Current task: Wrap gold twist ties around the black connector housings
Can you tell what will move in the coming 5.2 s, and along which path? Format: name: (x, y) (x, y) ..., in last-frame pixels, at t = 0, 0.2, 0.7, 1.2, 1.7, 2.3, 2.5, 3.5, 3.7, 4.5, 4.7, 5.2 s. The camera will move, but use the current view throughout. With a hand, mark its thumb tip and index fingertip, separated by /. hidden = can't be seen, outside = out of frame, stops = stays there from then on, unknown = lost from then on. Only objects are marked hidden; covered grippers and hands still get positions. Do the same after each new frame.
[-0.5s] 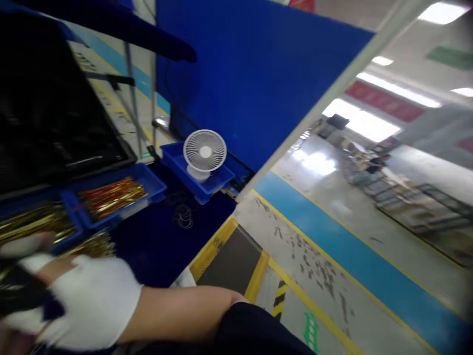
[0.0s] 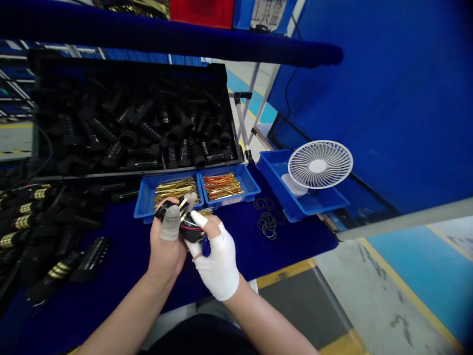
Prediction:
black ribbed connector housing: (183, 224) (181, 224) (167, 244) (193, 260) (192, 260) (185, 258) (190, 262) (183, 275) (185, 266) (197, 274) (201, 277) (193, 245)
small blue-handled brush: hidden hidden hidden (236, 263) (224, 273) (249, 257) (243, 258) (232, 257) (252, 254) (244, 267) hidden hidden
left hand: (177, 206)/(177, 205) (183, 213)/(177, 206) (176, 218)/(179, 215) (210, 276)/(202, 245) (210, 275)/(201, 247) (206, 268)/(198, 242) (209, 275)/(202, 243) (199, 250)/(203, 248) (189, 241)/(202, 240) unknown
right hand: (188, 242)/(191, 218) (201, 230)/(180, 235) (192, 264)/(176, 256) (252, 246)/(225, 279) (231, 265)/(211, 296) (263, 236)/(240, 272) (260, 240)/(235, 281) (247, 242)/(223, 282) (272, 235)/(242, 277) (258, 260)/(232, 290) (252, 233)/(246, 233) (265, 203)/(260, 198)

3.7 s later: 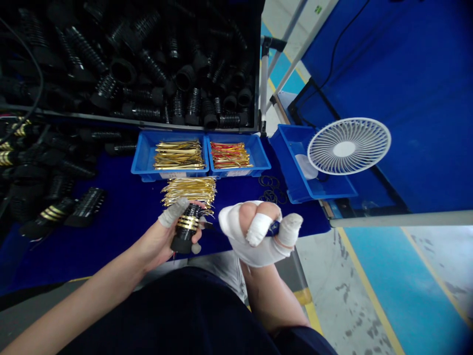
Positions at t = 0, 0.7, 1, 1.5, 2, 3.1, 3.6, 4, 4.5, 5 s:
black ribbed connector housing: (186, 228) (197, 236) (200, 239) (195, 209) (208, 205) hidden hidden hidden (209, 196) (213, 226)
small blue-handled brush: (272, 229) (257, 239) hidden hidden hidden hidden hidden hidden hidden hidden
thin black rubber ring: hidden hidden hidden hidden hidden hidden hidden (249, 182) (221, 202) hidden
right hand: (304, 211)/(255, 249) (276, 235)/(239, 258) (259, 206)/(252, 205) (272, 179)/(268, 174) (257, 194)/(258, 192) (257, 186)/(251, 179) (277, 165)/(277, 160) (265, 182)/(261, 179) (228, 208)/(221, 203) (203, 241)/(204, 213)

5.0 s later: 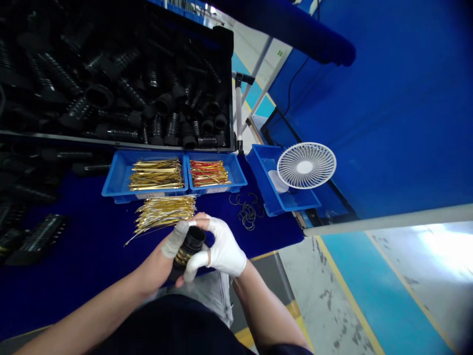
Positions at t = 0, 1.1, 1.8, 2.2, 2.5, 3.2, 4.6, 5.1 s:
black ribbed connector housing: (188, 249) (182, 220) (165, 246) (111, 260) (119, 257) (128, 257) (60, 245) (60, 245)
small blue-handled brush: hidden hidden hidden hidden hidden (149, 263) (166, 231) hidden
left hand: (184, 225)/(203, 228) (187, 230)/(181, 200) (157, 226)/(182, 221) (97, 244)/(128, 235) (130, 259)/(132, 241) (141, 264)/(138, 245) unknown
right hand: (177, 268)/(180, 236) (201, 235)/(195, 228) (157, 253)/(158, 240) (153, 243)/(146, 237) (147, 239)/(142, 246) (156, 256)/(138, 285) (169, 199)/(174, 199) (130, 244)/(130, 242)

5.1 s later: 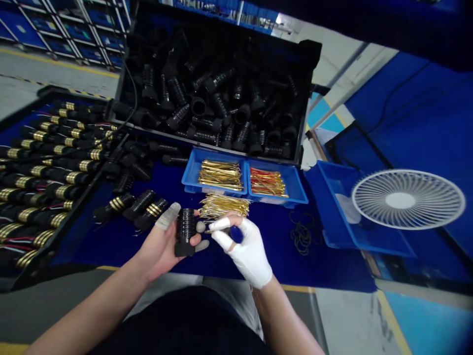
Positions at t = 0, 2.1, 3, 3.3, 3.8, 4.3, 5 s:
black ribbed connector housing: (186, 232) (204, 232) (207, 284) (227, 256) (226, 264) (213, 246) (215, 250)
gold strip with white wire: (209, 232) (215, 237) (239, 288) (228, 260) (191, 296) (188, 281) (184, 284)
left hand: (182, 209)/(199, 212) (211, 227)/(210, 219) (220, 246)/(228, 267) (227, 238)/(236, 235) (232, 253)/(233, 255) (219, 252)/(218, 248) (214, 237)/(217, 243)
right hand: (214, 230)/(213, 229) (219, 239)/(223, 247) (225, 267)/(227, 264) (238, 251)/(241, 258) (239, 243)/(239, 252) (314, 259)/(280, 275) (229, 222)/(216, 238)

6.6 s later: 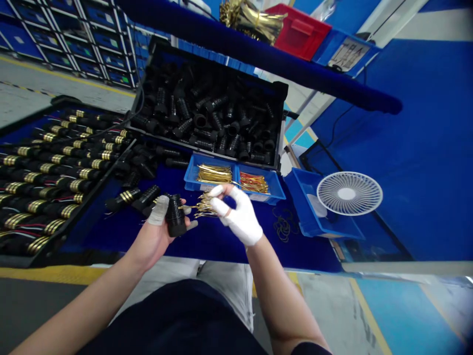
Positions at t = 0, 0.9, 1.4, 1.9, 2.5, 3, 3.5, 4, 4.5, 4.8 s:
black ribbed connector housing: (175, 216) (190, 252) (212, 235) (226, 239) (220, 235) (210, 226) (213, 220) (193, 208) (201, 195) (206, 196)
gold strip with white wire: (189, 206) (216, 218) (233, 225) (245, 247) (191, 262) (193, 252) (194, 226) (196, 205) (204, 201) (209, 199)
gold strip with black wire: (206, 200) (209, 254) (233, 215) (245, 228) (188, 259) (192, 250) (193, 223) (195, 201) (203, 196) (208, 193)
gold strip with red wire: hidden hidden hidden hidden hidden hidden hidden (269, 165) (238, 176) (215, 198)
left hand: (167, 197)/(184, 201) (213, 265)/(203, 244) (215, 219)/(220, 220) (223, 226)/(229, 223) (226, 229)/(226, 230) (217, 222)/(216, 221) (210, 209)/(213, 214) (194, 193)/(203, 195) (197, 177)/(207, 185) (208, 182)/(214, 186)
right hand: (212, 198)/(215, 196) (204, 261)/(210, 267) (242, 230)/(242, 226) (236, 229)/(240, 236) (223, 232)/(226, 237) (262, 215)/(244, 232) (239, 191)/(233, 188) (288, 161)/(290, 163) (245, 184)/(247, 184) (216, 200)/(219, 204)

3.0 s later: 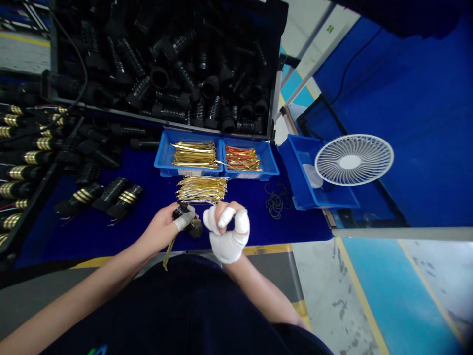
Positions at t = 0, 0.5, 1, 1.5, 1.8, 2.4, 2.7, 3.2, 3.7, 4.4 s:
black ribbed connector housing: (188, 221) (191, 214) (165, 202) (168, 188) (171, 191) (173, 195) (178, 201) (181, 200) (190, 208) (188, 214)
gold strip with white wire: (169, 254) (168, 224) (168, 198) (176, 193) (181, 191) (193, 184) (208, 193) (210, 192) (200, 219) (164, 248)
gold strip with black wire: (167, 252) (166, 221) (166, 193) (174, 187) (179, 183) (191, 174) (202, 180) (205, 180) (197, 216) (161, 245)
gold strip with red wire: hidden hidden (258, 136) (212, 159) (185, 191) (193, 179) (204, 186) (207, 188) (196, 217) (162, 247)
left hand: (197, 216)/(197, 213) (185, 203)/(191, 206) (164, 183)/(176, 184) (155, 167)/(177, 173) (168, 173)/(184, 174) (170, 180)/(181, 178) (183, 194)/(181, 184) (188, 198)/(180, 185) (188, 193)/(193, 182) (199, 210)/(199, 206)
right hand: (246, 210)/(226, 228) (220, 176)/(213, 172) (283, 129)/(286, 131) (221, 169)/(225, 169) (186, 195)/(191, 198) (205, 187)/(205, 184) (191, 200)/(190, 195) (196, 198)/(202, 203) (200, 203)/(204, 208) (243, 210)/(233, 226)

